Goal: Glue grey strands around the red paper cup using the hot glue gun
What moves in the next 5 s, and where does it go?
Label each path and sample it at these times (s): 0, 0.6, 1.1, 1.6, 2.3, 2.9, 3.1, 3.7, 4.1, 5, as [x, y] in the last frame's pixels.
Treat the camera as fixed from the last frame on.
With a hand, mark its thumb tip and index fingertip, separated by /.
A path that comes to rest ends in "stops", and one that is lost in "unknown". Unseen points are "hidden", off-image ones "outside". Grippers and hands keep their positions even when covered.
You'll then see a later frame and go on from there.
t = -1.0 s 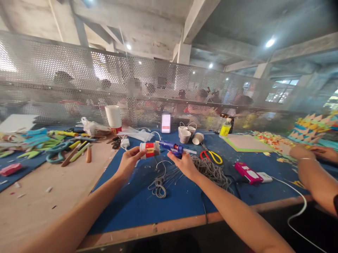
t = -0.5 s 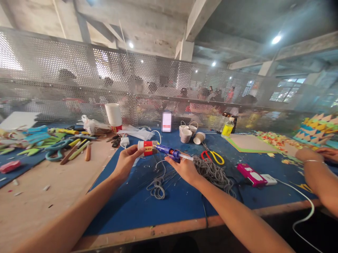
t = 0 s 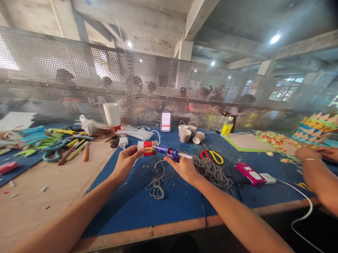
blue hot glue gun: [170, 153] [170, 152] [169, 152] [169, 152] [169, 153] [169, 153] [169, 153] [169, 154] [171, 151] [177, 150]
right hand: [165, 158]/[168, 158] [166, 158]/[168, 156] [166, 158]/[167, 155] [166, 157]/[167, 155] [165, 159]/[167, 156] [165, 160]/[167, 157] [165, 159]/[167, 157] [164, 160]/[166, 157] [166, 157]/[167, 160] [181, 155]/[181, 147]

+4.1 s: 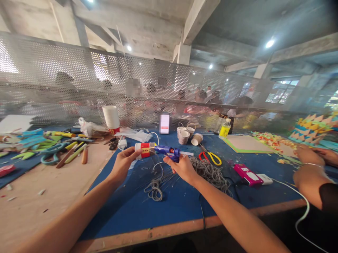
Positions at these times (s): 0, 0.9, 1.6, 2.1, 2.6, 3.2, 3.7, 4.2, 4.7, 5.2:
red paper cup: [145, 150] [151, 154] [150, 152] [153, 154] [152, 153] [152, 153] [154, 159] [156, 162] stops
blue hot glue gun: [169, 152] [175, 152] [174, 158] [174, 158] [174, 158] [174, 158] [174, 158] hidden hidden hidden
left hand: [143, 149]/[145, 150] [148, 153]/[150, 153] [149, 155]/[151, 152] [151, 157]/[153, 154] [150, 156]/[151, 154] [150, 156]/[151, 154] [155, 161]/[155, 158] [157, 164]/[155, 163] stops
right hand: [164, 159]/[166, 161] [180, 156]/[180, 149] [159, 166]/[161, 160] [164, 156]/[167, 157] [159, 167]/[162, 161] [159, 167]/[163, 163] [165, 156]/[166, 158] stops

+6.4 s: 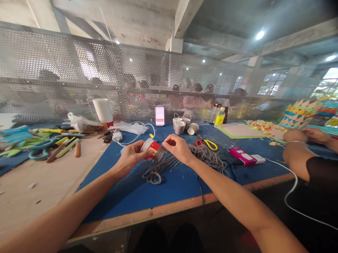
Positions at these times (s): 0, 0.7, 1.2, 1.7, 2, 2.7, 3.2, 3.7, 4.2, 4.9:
red paper cup: [153, 149] [153, 150] [153, 149] [151, 148] [151, 143] [152, 141] [149, 141] [148, 139] [147, 140] [142, 139]
blue hot glue gun: [168, 141] [168, 141] [168, 141] [168, 141] [168, 141] [168, 141] [168, 141] [168, 141] [166, 142] [155, 132]
left hand: [155, 151]/[151, 151] [155, 151]/[152, 152] [155, 150]/[152, 150] [149, 143]/[151, 148] [147, 142]/[151, 146] [149, 144]/[151, 141] [146, 142]/[145, 144] [144, 141]/[144, 142] [143, 140]/[143, 142] [139, 139]/[138, 141]
right hand: [164, 143]/[165, 146] [163, 145]/[165, 147] [163, 143]/[164, 145] [163, 141]/[161, 144] [164, 140]/[164, 144] [160, 147]/[161, 137] [160, 148]/[163, 143] [170, 140]/[169, 140] [175, 145]/[175, 140] [163, 141]/[164, 143]

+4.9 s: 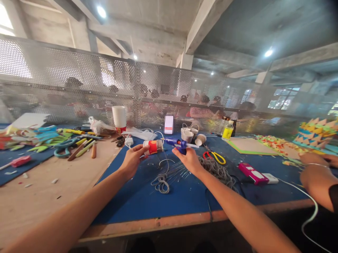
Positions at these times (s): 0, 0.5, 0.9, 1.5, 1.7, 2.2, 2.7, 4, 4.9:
blue hot glue gun: [177, 144] [172, 151] stops
right hand: [173, 150]/[174, 152] [168, 156]/[172, 156] stops

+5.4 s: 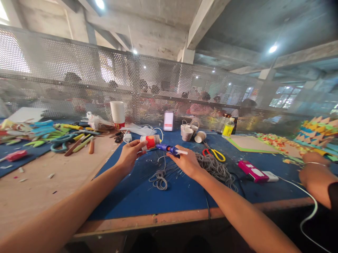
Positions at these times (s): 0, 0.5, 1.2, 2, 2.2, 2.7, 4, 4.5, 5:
red paper cup: [150, 142] [151, 144] [155, 144] [156, 145] [158, 149] [161, 155] stops
blue hot glue gun: [170, 149] [176, 143] [176, 146] [180, 148] stops
left hand: [149, 141]/[147, 144] [150, 142]/[147, 145] [153, 146]/[151, 144] [155, 146]/[154, 147] [157, 149]/[155, 151] [161, 152]/[160, 156] [162, 155]/[160, 157] stops
right hand: [168, 154]/[174, 154] [172, 147]/[173, 145] [182, 152]/[182, 144] [167, 151]/[168, 152] [170, 147]/[170, 149] stops

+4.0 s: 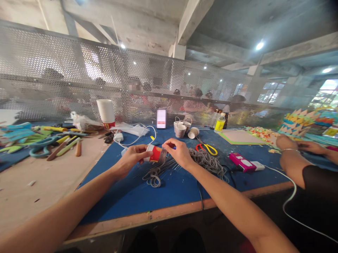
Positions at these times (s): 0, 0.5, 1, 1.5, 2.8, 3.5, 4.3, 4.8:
red paper cup: [155, 154] [156, 154] [156, 154] [156, 154] [157, 157] [158, 156] [154, 146] [152, 144]
left hand: [155, 153]/[153, 155] [155, 153]/[154, 155] [155, 154]/[154, 155] [155, 154]/[154, 155] [157, 157]/[156, 157] [156, 156]/[156, 157] [149, 146]/[151, 146] [148, 146]/[148, 149]
right hand: [163, 145]/[164, 148] [163, 145]/[164, 148] [163, 145]/[164, 148] [163, 146]/[164, 149] [163, 148]/[165, 152] [163, 148]/[166, 152] [158, 151]/[162, 142] [160, 148]/[164, 139]

